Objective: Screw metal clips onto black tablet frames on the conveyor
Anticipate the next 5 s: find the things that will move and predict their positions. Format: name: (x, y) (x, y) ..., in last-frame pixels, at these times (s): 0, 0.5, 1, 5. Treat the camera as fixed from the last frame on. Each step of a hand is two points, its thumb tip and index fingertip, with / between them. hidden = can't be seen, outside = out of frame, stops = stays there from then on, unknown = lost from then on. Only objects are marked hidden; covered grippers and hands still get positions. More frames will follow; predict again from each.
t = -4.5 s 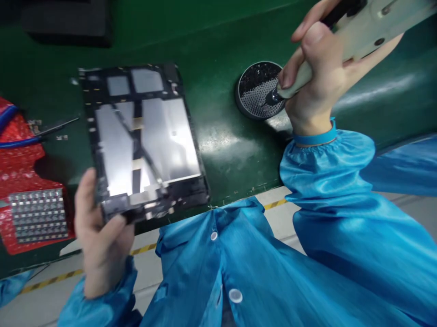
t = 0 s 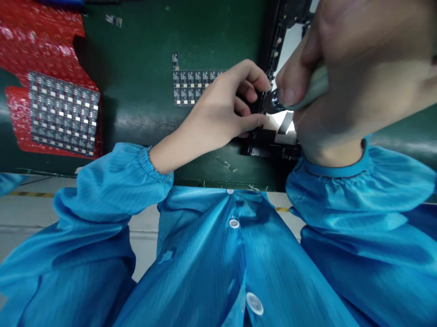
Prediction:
left hand: (261, 122)/(262, 102) (279, 115)/(259, 89) (260, 121)/(257, 93) (281, 145)/(308, 115)

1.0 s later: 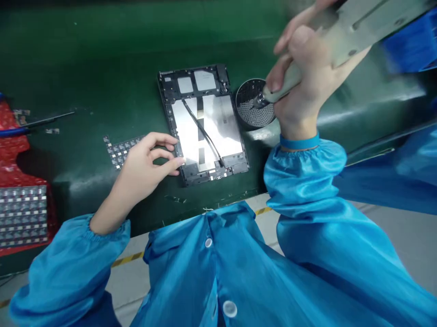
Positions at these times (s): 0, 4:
left hand: (186, 163)/(177, 146) (213, 172)/(218, 148)

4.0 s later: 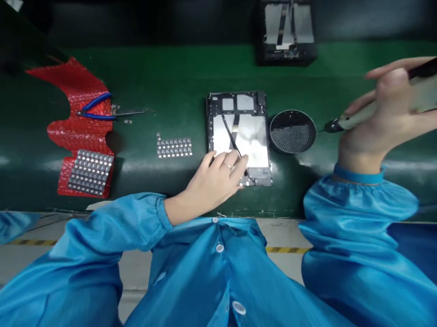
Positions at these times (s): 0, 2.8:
pale grey electric screwdriver: (410, 94) (384, 110)
left hand: (238, 180)/(248, 159) (155, 131)/(159, 123)
right hand: (395, 72)/(429, 52) (360, 94)/(384, 70)

